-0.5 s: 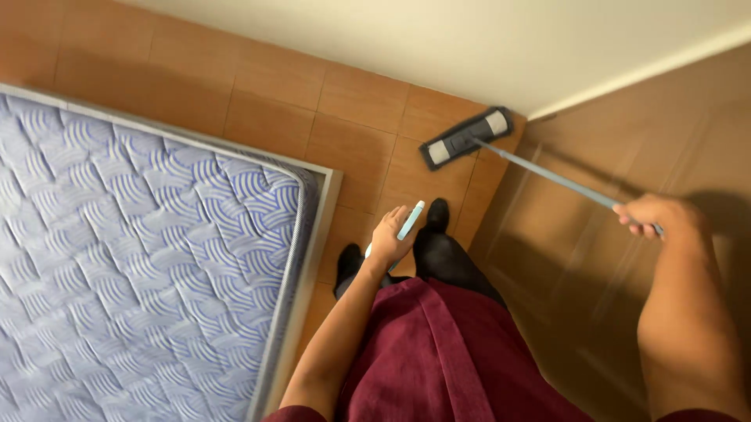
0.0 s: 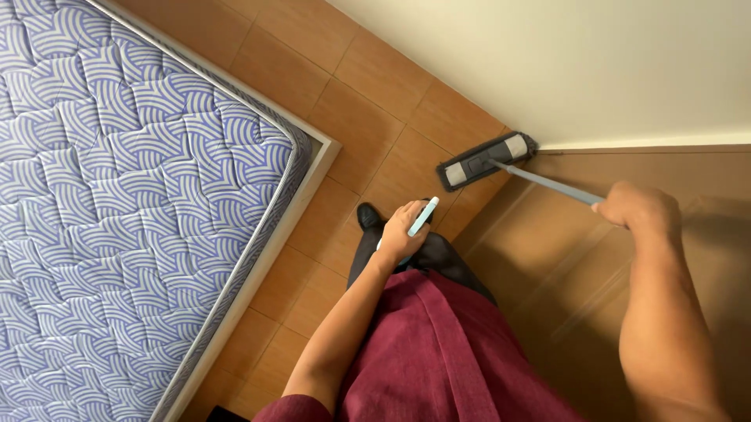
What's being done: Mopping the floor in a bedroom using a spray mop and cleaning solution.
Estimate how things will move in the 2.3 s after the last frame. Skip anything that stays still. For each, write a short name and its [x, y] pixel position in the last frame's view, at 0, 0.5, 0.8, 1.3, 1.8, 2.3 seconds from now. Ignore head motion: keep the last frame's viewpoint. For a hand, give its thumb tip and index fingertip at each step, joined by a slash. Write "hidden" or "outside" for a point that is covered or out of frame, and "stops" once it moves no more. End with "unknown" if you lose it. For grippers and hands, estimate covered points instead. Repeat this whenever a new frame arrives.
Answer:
flat mop with grey handle: [490, 163] [403, 123] [382, 118] [329, 55] [402, 96] [331, 47]
spray bottle with light blue trigger: [418, 220] [368, 209] [352, 207] [393, 179] [447, 152] [437, 169]
left hand: [426, 227]/[430, 202] [377, 212]/[376, 191] [361, 210]/[356, 189] [399, 181]/[386, 160] [454, 151]/[441, 133] [440, 163]/[422, 152]
right hand: [593, 209]/[619, 218] [520, 191]/[539, 193] [537, 218]/[545, 219] [477, 132]/[468, 113] [593, 156]/[578, 138] [488, 103]/[476, 88]

